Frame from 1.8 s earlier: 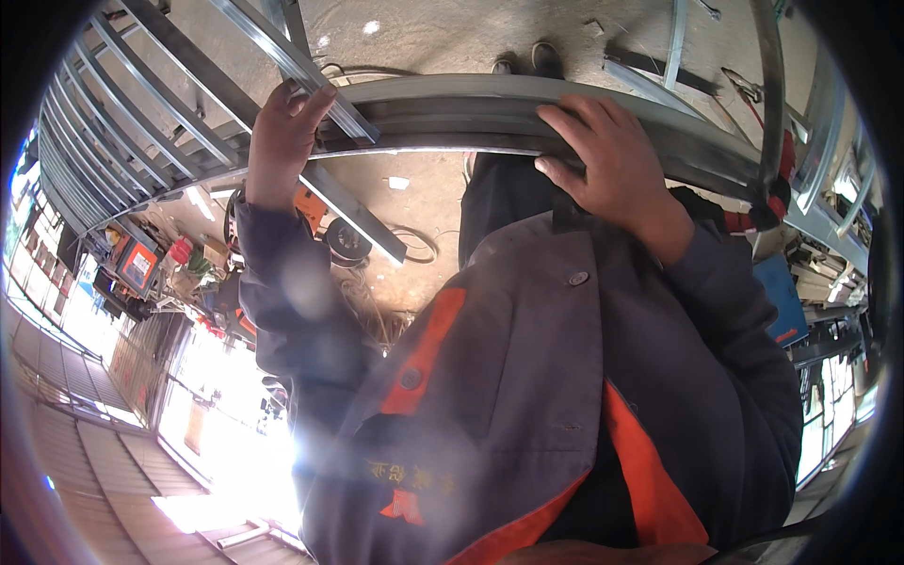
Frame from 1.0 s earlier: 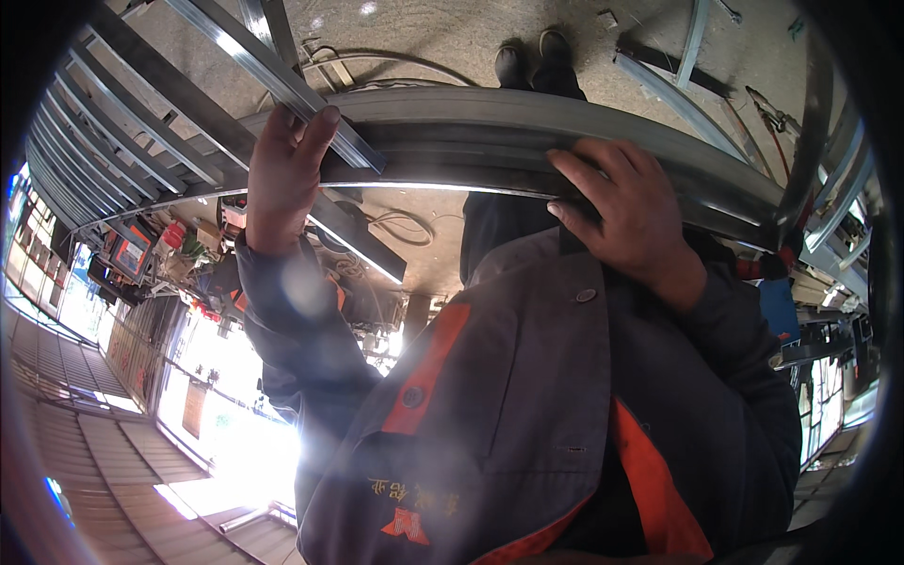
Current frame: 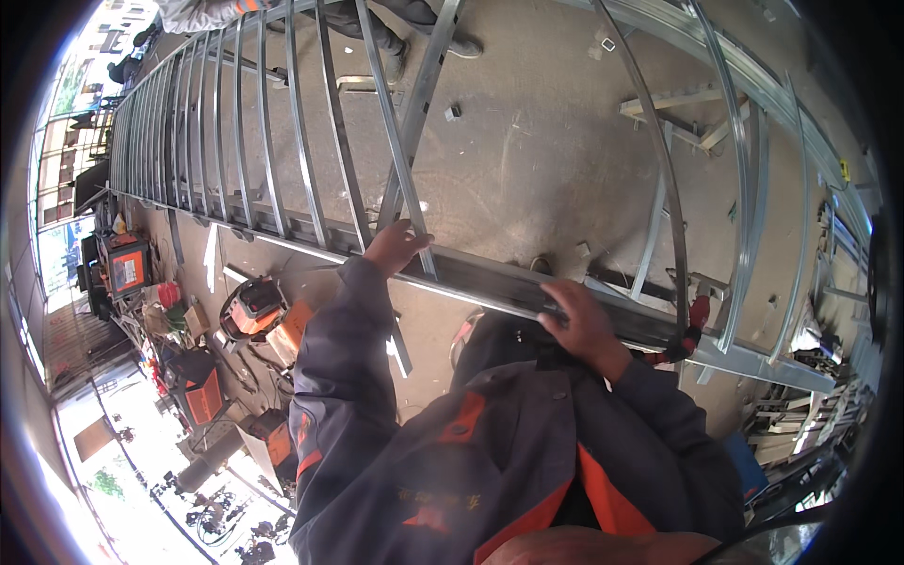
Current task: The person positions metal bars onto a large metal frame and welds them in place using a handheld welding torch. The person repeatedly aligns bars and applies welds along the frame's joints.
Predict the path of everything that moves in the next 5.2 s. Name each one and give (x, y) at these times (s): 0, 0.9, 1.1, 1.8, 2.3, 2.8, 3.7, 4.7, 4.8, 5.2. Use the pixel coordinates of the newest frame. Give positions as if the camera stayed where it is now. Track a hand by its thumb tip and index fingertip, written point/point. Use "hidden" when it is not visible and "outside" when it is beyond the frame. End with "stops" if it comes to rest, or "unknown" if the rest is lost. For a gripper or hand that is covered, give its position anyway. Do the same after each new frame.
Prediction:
handheld welding torch with red-taped grip: (702, 295) (695, 301) (695, 295) (715, 244) (786, 314) (526, 257) (517, 257) (521, 259) stops
silver metal bar: (393, 134) (395, 139) (397, 160) (403, 184) (408, 194) (416, 213) stops
right hand: (544, 316)/(549, 285) (694, 299)/(697, 296) (695, 290)/(690, 296) (706, 257)/(719, 247) (778, 344)/(756, 298) (528, 282)/(534, 279) (521, 277)/(530, 288) (523, 281)/(532, 287) stops

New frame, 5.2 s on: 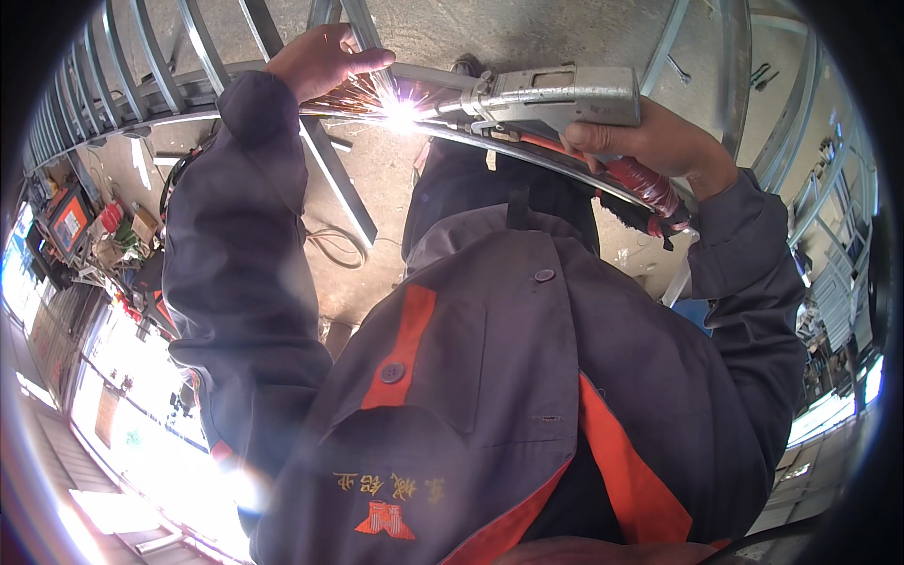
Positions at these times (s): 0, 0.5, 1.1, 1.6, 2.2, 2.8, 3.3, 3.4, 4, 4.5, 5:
handheld welding torch with red-taped grip: (562, 97) (671, 131) (758, 190) (749, 189) (749, 189) (742, 186) (742, 180) (743, 179) (744, 176) (745, 178) (747, 171)
silver metal bar: (362, 23) outside stops
silver metal bar: hidden (574, 34) (541, 67) (517, 50) (488, 34) (476, 25) (485, 23) (486, 23) (484, 27) (496, 75) (496, 75)
left hand: (389, 59)/(354, 46) (382, 28)/(350, 29) outside outside outside (461, 3)/outside (485, 23)/(480, 13) (488, 22)/(482, 14) (494, 23)/(486, 10) (542, 148)/(556, 83) (618, 184)/(625, 148)
right hand: (570, 137)/(560, 132) (691, 181)/(661, 141) (767, 237)/(728, 180) (754, 231)/(719, 184) (754, 229)/(719, 182) (746, 228)/(715, 197) (746, 216)/(716, 185) (747, 217)/(715, 185) (746, 218)/(719, 164) stops

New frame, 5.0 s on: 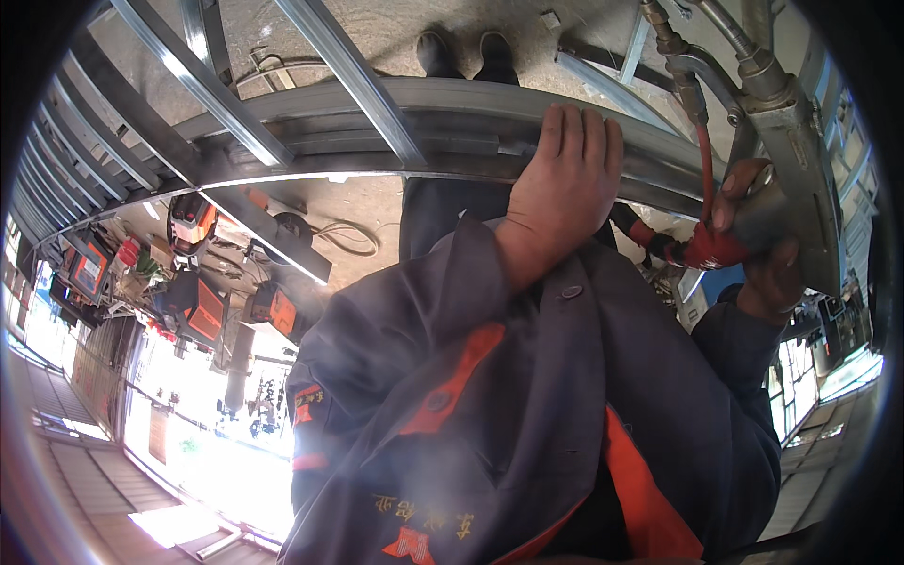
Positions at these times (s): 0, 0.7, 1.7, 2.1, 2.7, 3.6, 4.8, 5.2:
handheld welding torch with red-taped grip: (788, 162) (723, 172) (609, 132) (620, 135) (636, 138) (819, 255) (813, 274) (823, 305)
left hand: (601, 171)/(605, 122) (610, 174)/(609, 147) (621, 140)/(627, 114) (619, 151)/(627, 128) (620, 144)/(624, 121) (607, 151)/(608, 123) (243, 128)/(233, 133) (248, 135)/(253, 127)
right hand: (789, 258)/(745, 147) (753, 283)/(734, 202) (652, 211)/(615, 159) (657, 215)/(618, 156) (667, 217)/(629, 153) (806, 359)/(772, 239) (800, 307)/(790, 250) (803, 333)/(798, 269)

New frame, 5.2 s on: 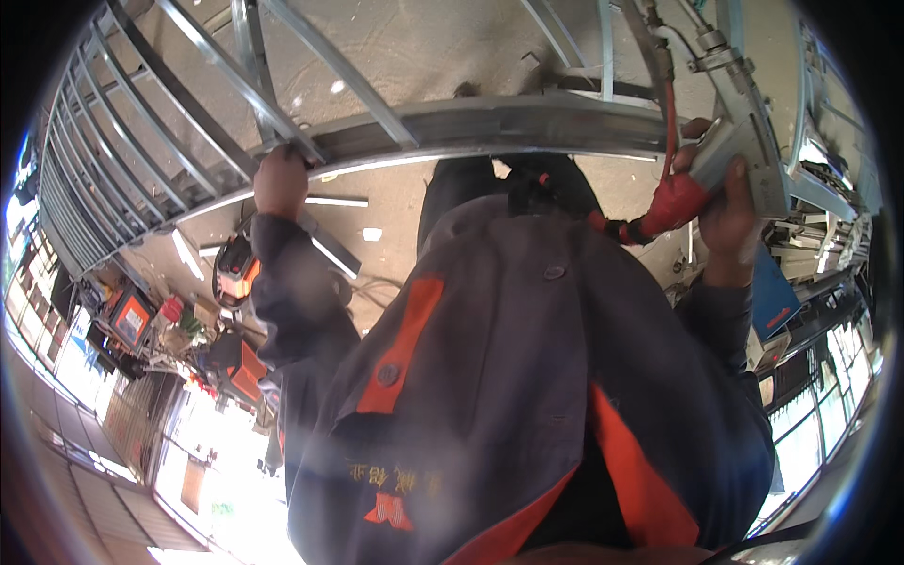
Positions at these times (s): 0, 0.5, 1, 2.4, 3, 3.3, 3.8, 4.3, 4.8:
handheld welding torch with red-taped grip: (744, 124) (749, 144) (748, 155) (736, 127) (766, 165) (767, 176) (771, 181) (775, 160) (770, 153)
left hand: (294, 151)/(297, 149) (474, 127)/(490, 111) (438, 118)/(436, 111) (469, 70)/(462, 59) (541, 97)/(535, 86) (596, 127)/(597, 109) (565, 145)/(554, 106) (536, 149)/(522, 108) (481, 182)/(473, 166)
right hand: (738, 155)/(706, 117) (744, 174)/(714, 128) (746, 177)/(716, 145) (738, 161)/(712, 131) (763, 205)/(739, 164) (767, 206)/(741, 167) (769, 207)/(747, 167) (773, 186)/(747, 147) (766, 180)/(740, 142)

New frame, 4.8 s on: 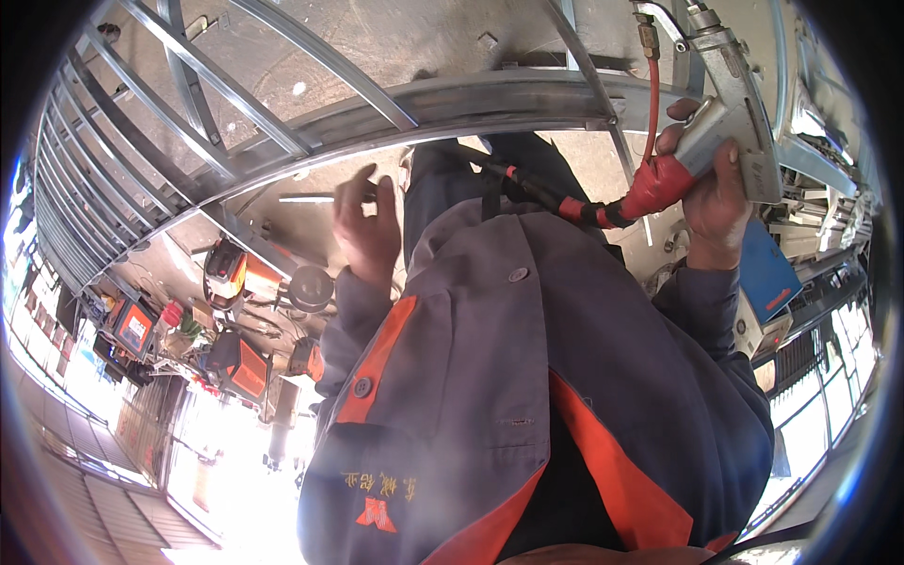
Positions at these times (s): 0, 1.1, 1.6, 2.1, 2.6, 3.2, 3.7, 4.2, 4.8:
handheld welding torch with red-taped grip: (734, 106) (701, 83) (699, 78) (703, 81) (702, 81) (702, 81) stops
silver metal bar: (322, 52) (314, 50) (304, 53) (301, 58) (302, 56) (300, 58) (298, 60) (304, 54) (311, 53)
left hand: (385, 181)/(374, 166) (379, 91)/(366, 89) (371, 95)/(357, 93) (369, 97)/(358, 92) (371, 96)/(360, 91) (368, 98)/(359, 93) (370, 95)/(356, 84) stops
right hand: (730, 142)/(693, 95) (702, 132)/(671, 96) (702, 126)/(670, 89) (702, 128)/(674, 92) (708, 131)/(671, 93) (709, 132)/(673, 94) unknown

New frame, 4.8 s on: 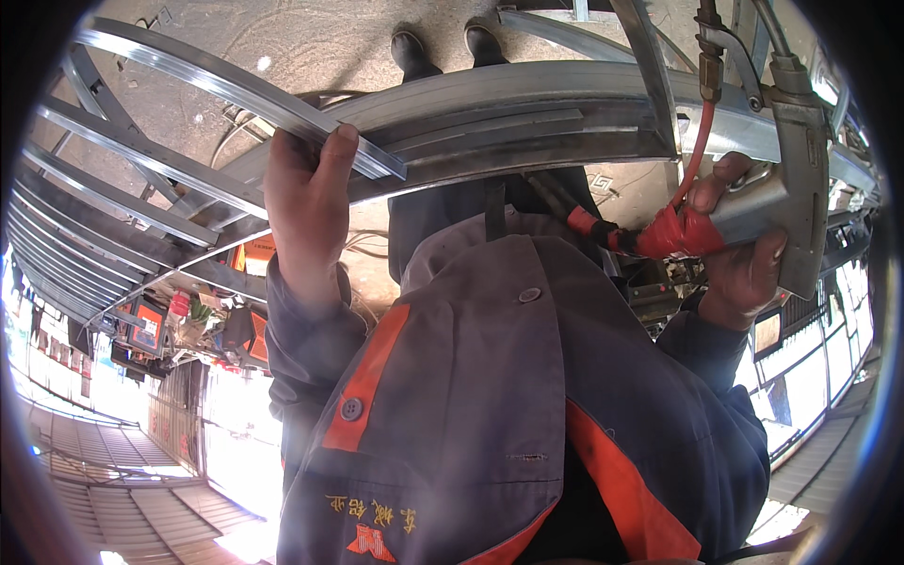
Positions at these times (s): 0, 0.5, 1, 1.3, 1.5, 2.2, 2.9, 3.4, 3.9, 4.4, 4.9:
handheld welding torch with red-taped grip: (798, 169) (798, 167) (871, 290) hidden (852, 205) (570, 103) (578, 114) (573, 110) (583, 115) (599, 116) (613, 117)
silver metal bar: (240, 88) (236, 86) (233, 76) (210, 54) (168, 38) (284, 82) (296, 86) (295, 83) (295, 83) (292, 82) (284, 85)
left hand: (345, 130)/(325, 108) (347, 131)/(333, 122) (350, 124)/(332, 115) (356, 121)/(331, 114) (359, 116)/(339, 107) (357, 115)/(338, 106) (358, 118)/(336, 112) (359, 117)/(333, 108) (357, 116)/(334, 111) (356, 119)/(327, 113) (324, 108)/(312, 109)
right hand: (788, 245)/(753, 155) (787, 246)/(751, 154) (864, 369)/(841, 247) unknown

